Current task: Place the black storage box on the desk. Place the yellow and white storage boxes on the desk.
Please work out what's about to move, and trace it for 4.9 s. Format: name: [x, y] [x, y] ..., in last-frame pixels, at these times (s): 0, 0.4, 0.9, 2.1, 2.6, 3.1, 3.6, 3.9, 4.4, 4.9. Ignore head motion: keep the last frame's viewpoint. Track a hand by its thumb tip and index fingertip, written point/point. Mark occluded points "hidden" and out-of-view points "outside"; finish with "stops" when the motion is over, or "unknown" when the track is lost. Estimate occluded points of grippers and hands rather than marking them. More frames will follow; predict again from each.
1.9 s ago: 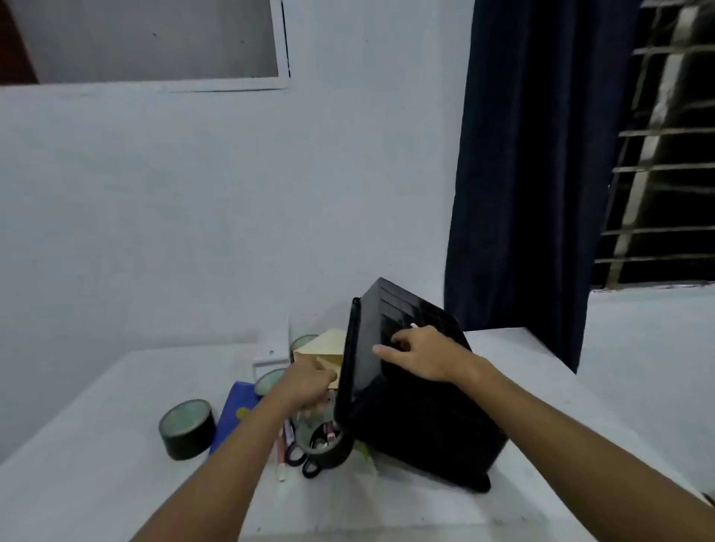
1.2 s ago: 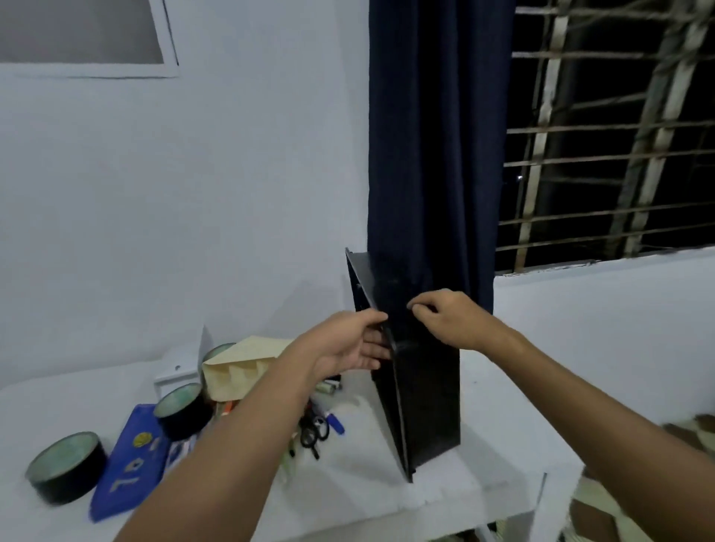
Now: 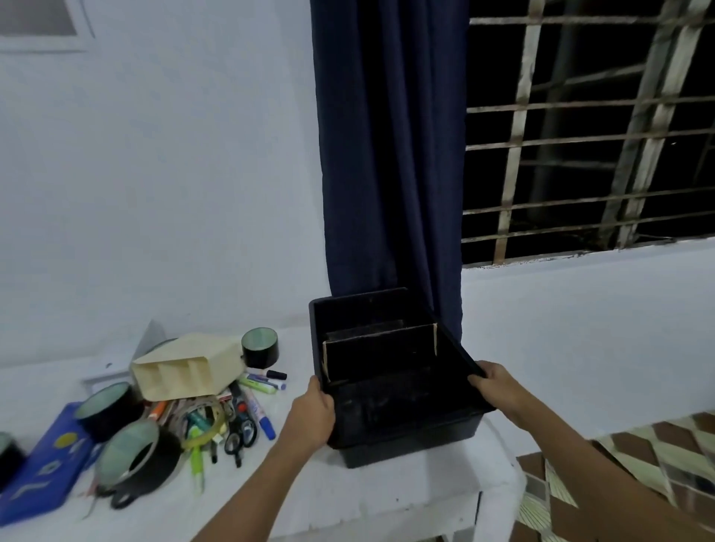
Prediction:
black storage box: [395, 377] [381, 359] [374, 353] [369, 343] stops
yellow storage box: [188, 367] [188, 367] [188, 367] [185, 345] [206, 299] [235, 302] [237, 301] [232, 297] [209, 287] [209, 287]
left hand: [321, 392]/[322, 388] [309, 373]/[309, 370] [304, 359]/[298, 357] [159, 319]/[146, 331] [201, 269]/[206, 275] [245, 277]/[244, 281] [240, 318]/[240, 323] [241, 320]/[242, 327] [152, 309]/[147, 306] [105, 343]/[108, 357]
right hand: [475, 381]/[463, 378] [450, 360]/[445, 356] [430, 347]/[430, 326] [273, 363]/[268, 361] [242, 322]/[258, 305] [264, 312]/[264, 312] [275, 311]/[274, 321] [270, 310]/[273, 314] [195, 306]/[199, 304] [134, 344]/[134, 342]

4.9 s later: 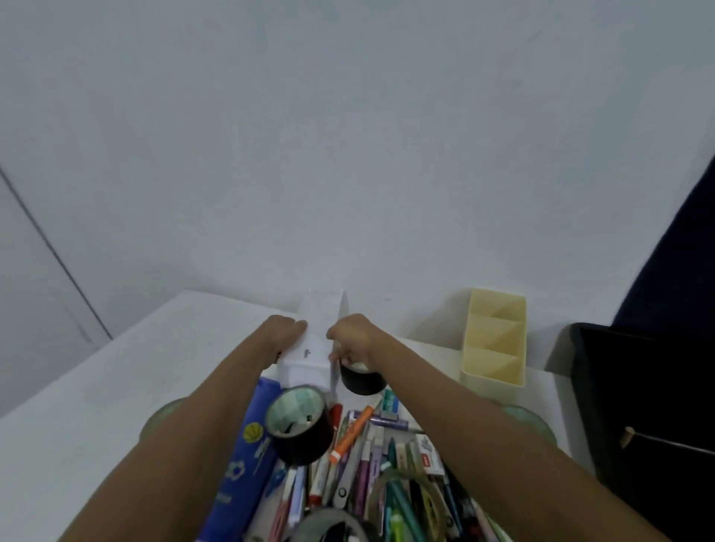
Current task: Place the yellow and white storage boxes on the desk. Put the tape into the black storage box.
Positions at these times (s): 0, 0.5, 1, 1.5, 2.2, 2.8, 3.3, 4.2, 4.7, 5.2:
white storage box: [314, 341] [368, 262] [453, 260] [443, 301] [426, 287] [414, 302] [404, 301] stops
black tape roll: [162, 418] [162, 418] [162, 418] [162, 418] [162, 418] [162, 418] [162, 418] [162, 418] [186, 436] [382, 316]
black tape roll: [298, 425] [298, 425] [298, 425] [298, 425] [298, 425] [298, 425] [298, 425] [298, 425] [294, 431] [466, 340]
left hand: [303, 324]/[303, 339] [378, 318]/[379, 281] [421, 260]/[420, 253] [429, 278]/[412, 245] [415, 304]/[397, 323] [423, 332]/[426, 333] [385, 288]/[387, 279] [282, 325]/[287, 310] [182, 463]/[177, 442] [376, 333]/[379, 329]
right hand: [335, 342]/[337, 342] [394, 243]/[374, 264] [500, 240]/[446, 245] [434, 285]/[425, 292] [491, 227]/[464, 251] [434, 260]/[444, 253] [420, 261]/[418, 264] [314, 351]/[316, 341] [308, 437]/[310, 426] [483, 353]/[470, 342]

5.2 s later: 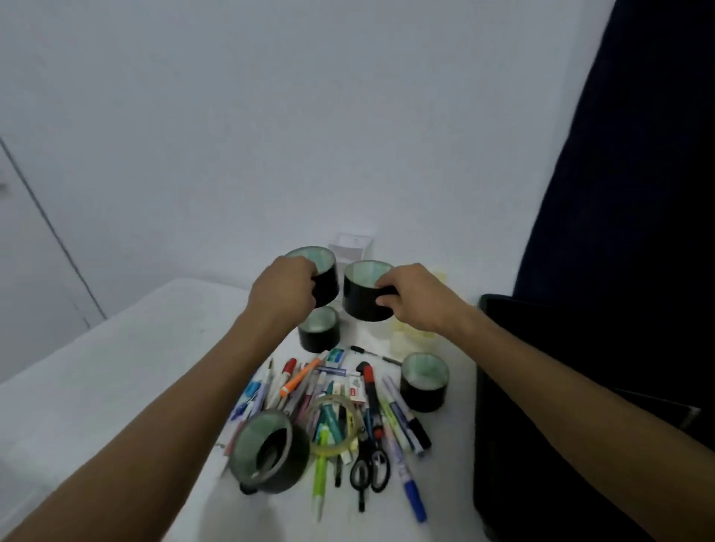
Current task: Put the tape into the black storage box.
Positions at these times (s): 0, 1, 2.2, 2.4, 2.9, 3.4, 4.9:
black tape roll: [314, 275] [558, 335] [554, 341] stops
black tape roll: [370, 289] [606, 347] [613, 354] stops
black tape roll: [318, 329] [318, 329] [318, 329] [318, 329] [320, 331] [448, 282] [538, 361]
black tape roll: [423, 381] [423, 381] [423, 381] [428, 382] [419, 374] [505, 306] [579, 371]
left hand: [304, 282]/[309, 282] [544, 341]/[543, 340] [409, 301]/[408, 287] [344, 327]/[342, 321] [311, 342]/[317, 336] [429, 285]/[434, 292] [508, 352]/[520, 358]
right hand: [380, 297]/[376, 293] [619, 373]/[614, 358] [456, 338]/[449, 324] [424, 368]/[425, 356] [428, 386]/[427, 376] [517, 322]/[508, 313] [592, 364]/[594, 379]

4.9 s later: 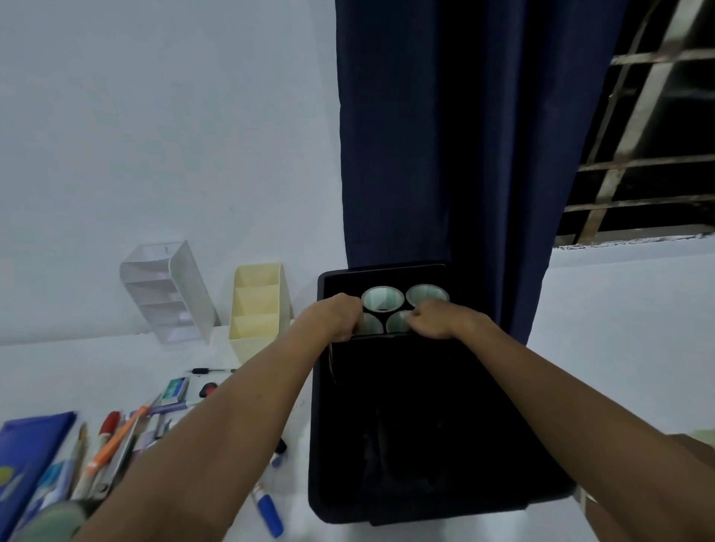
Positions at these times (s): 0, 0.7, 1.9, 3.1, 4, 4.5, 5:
black tape roll: [54, 523] [54, 523] [203, 337] [395, 298] stops
thin yellowish tape roll: [165, 476] [165, 476] [289, 317] [451, 390] [443, 393] [454, 395] [454, 395]
left hand: [339, 327]/[354, 329] [121, 389]/[139, 368] [173, 330]/[178, 344] [377, 292]/[372, 297] [403, 306]/[384, 292] [361, 309]/[361, 288] [179, 333]/[186, 316]
right hand: [405, 316]/[413, 328] [215, 384]/[215, 386] [307, 306]/[315, 306] [480, 368]/[470, 363] [436, 415]/[444, 394] [378, 364]/[393, 353] [240, 357]/[246, 352]

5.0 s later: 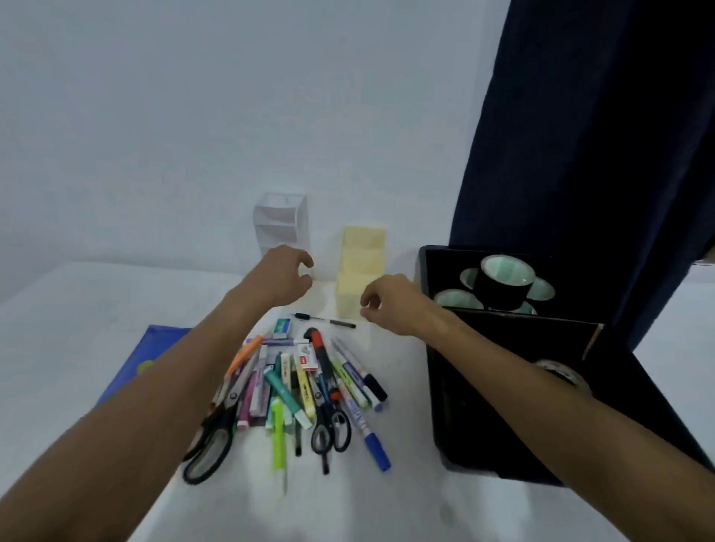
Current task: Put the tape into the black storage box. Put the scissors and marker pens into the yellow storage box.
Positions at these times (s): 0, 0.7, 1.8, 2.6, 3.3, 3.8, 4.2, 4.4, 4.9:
large black-handled scissors: [220, 425] [220, 425] [217, 424] [201, 421] [250, 239] [347, 197] [358, 220] [358, 223] [346, 229]
small black-handled scissors: [328, 420] [328, 420] [328, 420] [337, 386] [350, 235] [370, 214] [371, 228] [373, 230] [358, 232]
left hand: [308, 275]/[311, 262] [182, 343]/[184, 339] [205, 436]/[191, 413] [200, 423]/[190, 427] [248, 218]/[233, 219] [344, 183]/[334, 183] [353, 199]/[349, 213] [354, 203]/[353, 219] [343, 208]/[338, 230]
right hand: [361, 306]/[363, 302] [261, 336]/[262, 331] [287, 407]/[305, 391] [322, 384]/[328, 377] [356, 213]/[357, 224] [370, 196]/[374, 209] [373, 218]/[376, 232] [373, 220]/[373, 233] [369, 218]/[369, 235]

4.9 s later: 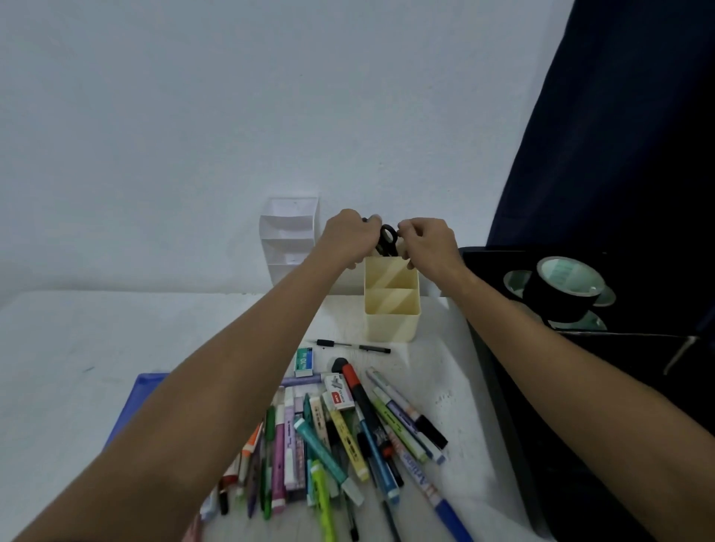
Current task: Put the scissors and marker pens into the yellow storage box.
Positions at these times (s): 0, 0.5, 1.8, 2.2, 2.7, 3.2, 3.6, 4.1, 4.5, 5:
black marker with red cap: [365, 407] [365, 407] [356, 296] [379, 242] [376, 269] [371, 276] stops
white marker with black cap: [408, 409] [408, 409] [414, 300] [405, 244] [388, 267] [382, 277] stops
left hand: [376, 215]/[370, 242] [359, 359]/[356, 349] [363, 296]/[358, 285] [380, 243]/[376, 246] [383, 278]/[373, 283] [360, 279]/[357, 263] [332, 353]/[332, 335] [252, 412]/[262, 402] [188, 436]/[196, 422] [247, 413]/[221, 445]
right hand: [408, 225]/[406, 245] [406, 381]/[408, 370] [402, 312]/[397, 309] [401, 257]/[398, 261] [390, 281]/[389, 291] [383, 277]/[391, 274] [393, 403]/[400, 392] [392, 469]/[404, 442] [395, 466]/[412, 439] [389, 451]/[403, 439]

